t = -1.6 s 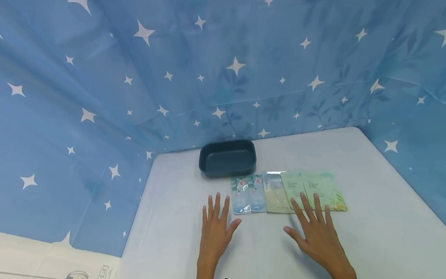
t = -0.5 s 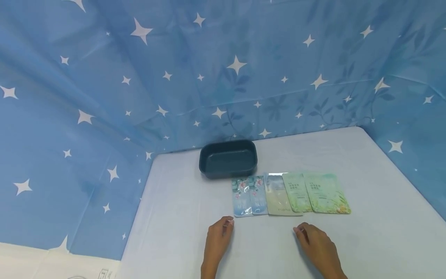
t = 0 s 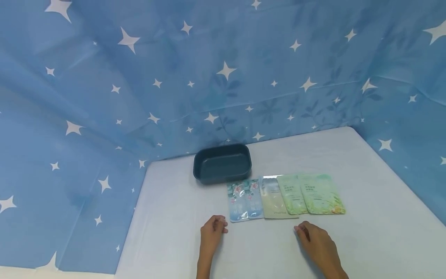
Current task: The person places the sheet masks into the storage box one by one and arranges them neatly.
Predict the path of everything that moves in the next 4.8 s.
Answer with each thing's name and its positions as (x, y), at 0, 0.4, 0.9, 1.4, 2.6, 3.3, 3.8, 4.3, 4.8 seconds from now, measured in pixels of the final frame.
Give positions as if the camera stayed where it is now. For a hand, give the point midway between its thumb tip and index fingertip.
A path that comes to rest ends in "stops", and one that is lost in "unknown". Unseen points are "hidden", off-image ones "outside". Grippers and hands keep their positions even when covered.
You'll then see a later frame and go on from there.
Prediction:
dark teal storage box: (222, 164) (222, 164) (222, 164) (222, 164) (209, 168) (227, 216) (248, 240) (254, 246) (254, 247)
left hand: (227, 220) (218, 210) (204, 183) (203, 175) (187, 183) (192, 226) (209, 246) (218, 246) (219, 239)
right hand: (303, 231) (326, 219) (324, 223) (324, 226) (323, 225) (321, 222) (321, 222) (321, 222) (333, 212)

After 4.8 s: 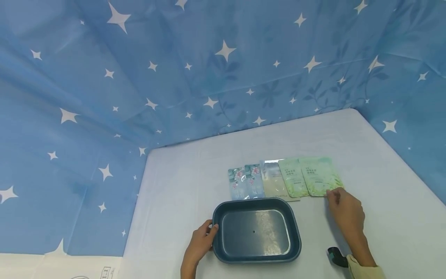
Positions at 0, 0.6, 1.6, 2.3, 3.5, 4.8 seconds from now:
green sheet mask packet: (322, 177) (322, 177) (322, 177) (321, 177) (323, 175) (315, 170)
right hand: (335, 196) (343, 183) (343, 183) (343, 184) (347, 177) (337, 170)

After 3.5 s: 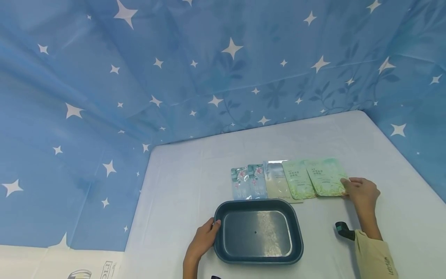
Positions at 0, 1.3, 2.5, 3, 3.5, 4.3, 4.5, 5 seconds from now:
green sheet mask packet: (328, 177) (319, 173) (272, 210) (265, 226) (263, 231) (263, 235) stops
right hand: (352, 181) (342, 173) (289, 197) (275, 210) (269, 218) stops

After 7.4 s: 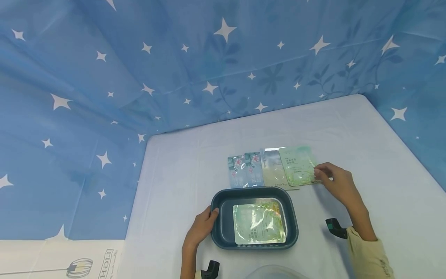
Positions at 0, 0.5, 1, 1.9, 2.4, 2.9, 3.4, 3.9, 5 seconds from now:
right hand: (320, 170) (336, 175) (335, 178) (327, 179) (323, 181) (330, 178) (332, 174) (329, 174) (333, 169)

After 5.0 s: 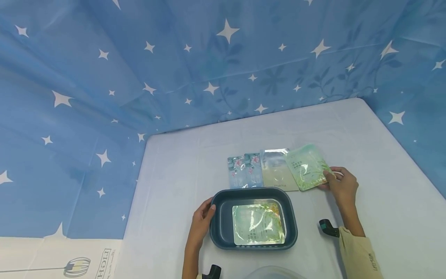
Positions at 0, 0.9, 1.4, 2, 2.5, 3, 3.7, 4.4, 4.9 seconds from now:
green sheet mask packet: (308, 167) (307, 164) (301, 168) (293, 180) (279, 193) (274, 206) (260, 221) stops
right hand: (333, 171) (331, 169) (326, 171) (319, 176) (301, 184) (287, 193) (275, 204) (273, 203) (274, 200)

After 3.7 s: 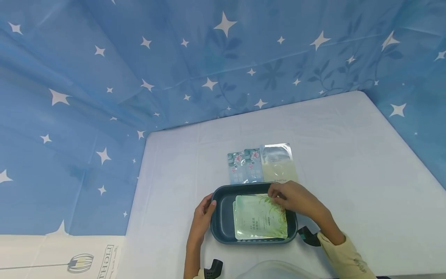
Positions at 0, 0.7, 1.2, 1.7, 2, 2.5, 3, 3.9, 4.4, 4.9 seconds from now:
right hand: (275, 199) (273, 199) (274, 195) (279, 190) (286, 182) (300, 175) (306, 178) (303, 181) stops

